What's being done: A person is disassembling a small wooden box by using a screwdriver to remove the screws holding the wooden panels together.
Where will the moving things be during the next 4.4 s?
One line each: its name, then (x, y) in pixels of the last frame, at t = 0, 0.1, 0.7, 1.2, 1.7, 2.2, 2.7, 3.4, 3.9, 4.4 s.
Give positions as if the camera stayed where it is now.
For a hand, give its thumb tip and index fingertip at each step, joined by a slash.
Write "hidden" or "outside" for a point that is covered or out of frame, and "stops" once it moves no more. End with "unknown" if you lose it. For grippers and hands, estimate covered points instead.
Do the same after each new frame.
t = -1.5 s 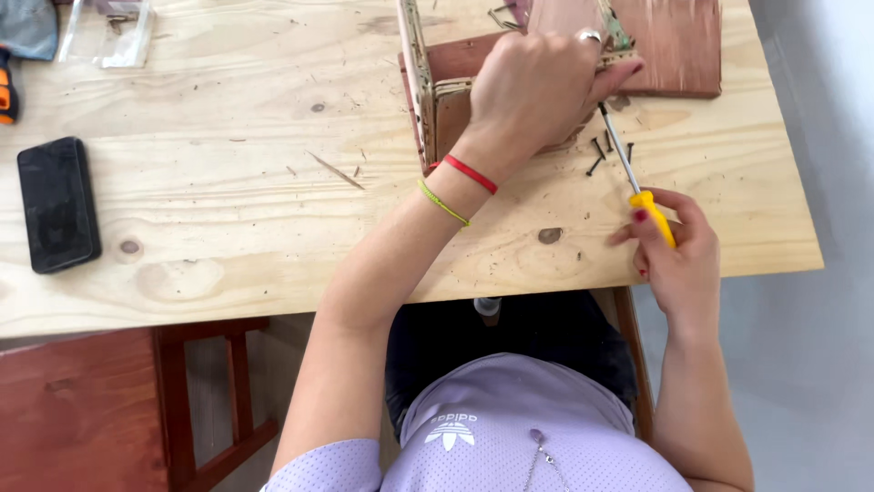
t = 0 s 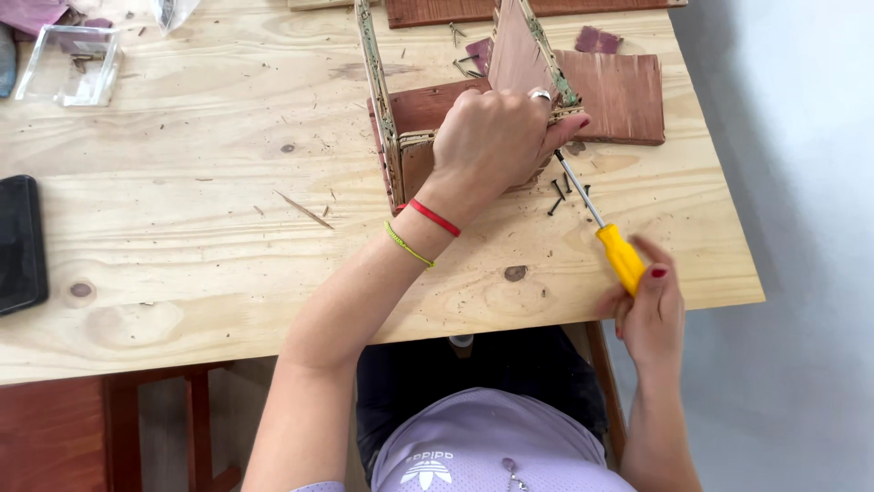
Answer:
yellow-handled screwdriver: (608, 234) (604, 240) (608, 235) (622, 225) (614, 230) (609, 233) (624, 227) (630, 228) (616, 235) (717, 216)
left hand: (583, 120)/(519, 139) (584, 121)/(519, 139) (581, 118)/(522, 122) (580, 121)/(521, 118) (581, 121)/(520, 134) (584, 118)/(521, 136) (587, 121)/(524, 135) (587, 118)/(520, 139) (586, 117)/(529, 130) (586, 116)/(521, 134)
right hand: (661, 262)/(634, 245) (636, 273)/(628, 256) (623, 265)/(634, 254) (648, 263)/(668, 251) (621, 259)/(638, 245) (622, 261)/(636, 246) (667, 277)/(677, 252) (637, 267)/(649, 262) (632, 277)/(653, 268) (697, 179)/(668, 182)

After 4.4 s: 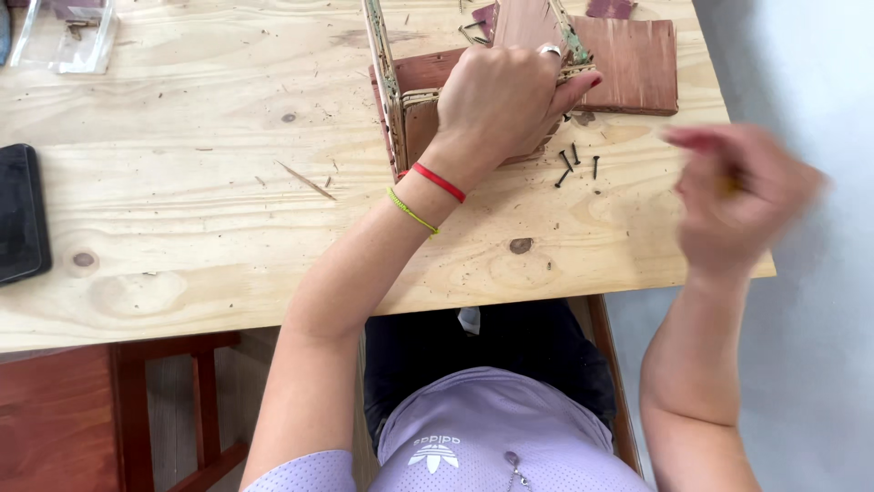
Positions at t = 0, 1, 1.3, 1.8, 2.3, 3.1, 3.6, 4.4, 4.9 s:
yellow-handled screwdriver: (731, 180) (620, 168) (622, 171) (619, 169) (625, 172) (634, 177) (627, 178) (694, 219) (739, 246)
black screw: (565, 116) (567, 119) (567, 120) (568, 117) (570, 123) (572, 125) (572, 122) (585, 145) (592, 158)
left hand: (596, 78)/(528, 100) (597, 79)/(532, 94) (598, 79)/(533, 93) (598, 78)/(534, 89) (600, 83)/(534, 95) (601, 81)/(536, 96) (603, 77)/(536, 91) (597, 79)/(539, 80) (599, 69)/(528, 110)
right hand: (712, 141)/(680, 147) (576, 120)/(575, 128) (570, 123)/(571, 123) (578, 122)/(574, 125) (572, 137)/(587, 120) (590, 138)/(592, 145) (578, 125)/(586, 144) (593, 144)/(655, 64) (777, 270)/(807, 240)

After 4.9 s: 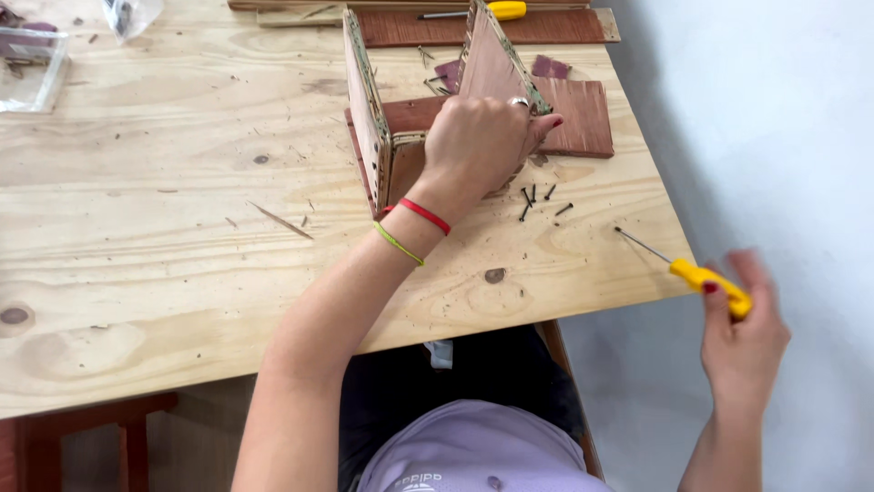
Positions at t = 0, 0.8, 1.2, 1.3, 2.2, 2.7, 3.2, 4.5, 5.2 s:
yellow-handled screwdriver: (680, 268) (575, 239) (575, 238) (584, 232) (567, 235) (592, 229) (594, 225) (590, 217) (577, 226)
left hand: (559, 122)/(499, 155) (552, 118)/(503, 146) (557, 123)/(508, 151) (558, 122)/(508, 153) (554, 117)/(500, 150) (558, 118)/(505, 145) (551, 120)/(501, 150) (553, 108)/(504, 140) (550, 110)/(511, 130)
right hand: (712, 286)/(731, 260) (594, 247)/(560, 245) (591, 246)/(558, 239) (595, 243)/(574, 232) (592, 247)/(551, 240) (577, 256)/(600, 230) (650, 253)/(614, 236) (647, 238)/(616, 216) (610, 240)/(569, 236)

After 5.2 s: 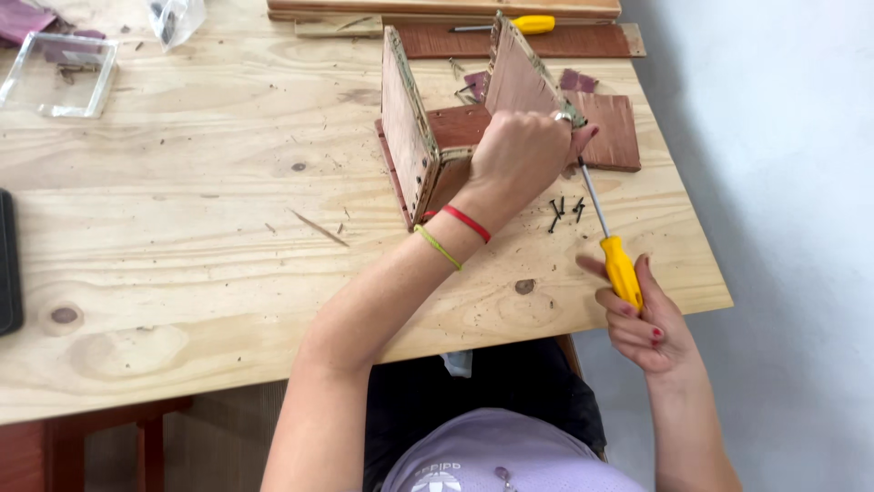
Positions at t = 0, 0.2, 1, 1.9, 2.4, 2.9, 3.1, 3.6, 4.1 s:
yellow-handled screwdriver: (610, 243) (628, 240) (635, 239) (613, 255) (614, 246) (612, 248) (615, 251) (610, 250) (626, 244)
left hand: (590, 131)/(547, 148) (586, 131)/(546, 150) (593, 130)/(536, 162) (591, 132)/(536, 164) (594, 130)/(541, 159) (599, 136)/(537, 163) (601, 138)/(539, 164) (593, 137)/(545, 148) (599, 137)/(543, 165)
right hand: (644, 259)/(602, 253) (640, 258)/(632, 248) (636, 253)/(631, 242) (627, 273)/(619, 260) (632, 256)/(608, 245) (630, 259)/(607, 247) (633, 263)/(608, 250) (632, 256)/(605, 246) (646, 257)/(629, 254)

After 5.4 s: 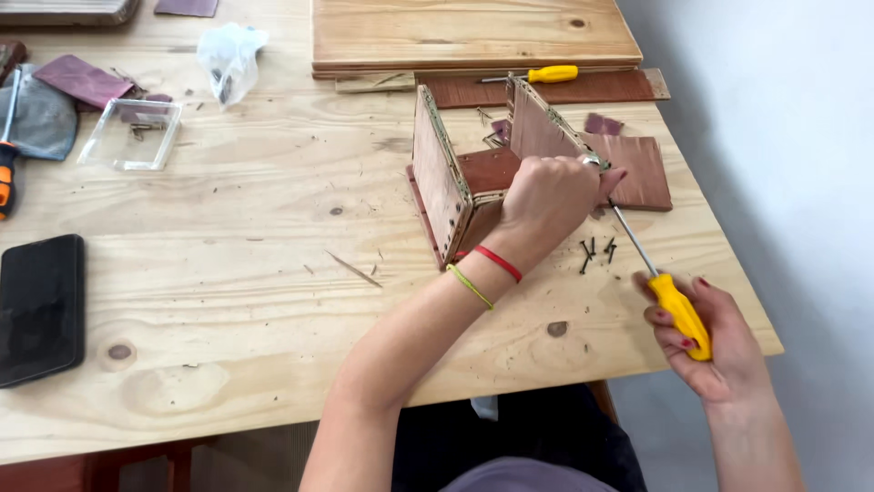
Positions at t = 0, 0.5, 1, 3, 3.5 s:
yellow-handled screwdriver: (660, 282) (666, 270) (658, 282) (660, 274) (649, 301)
right hand: (683, 280)/(664, 270) (667, 281)/(675, 269) (666, 290)/(664, 266) (670, 281)/(649, 270) (657, 303)/(645, 291)

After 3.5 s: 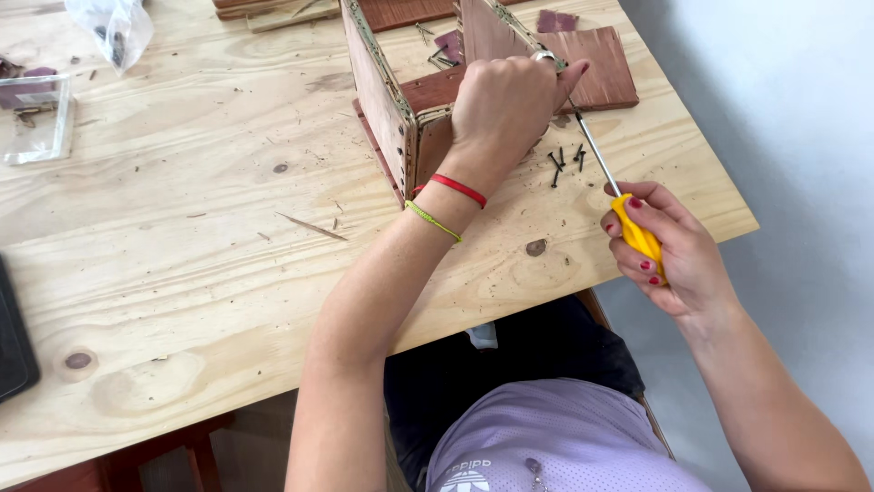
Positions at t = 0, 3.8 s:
left hand: (586, 66)/(526, 108) (592, 55)/(542, 89)

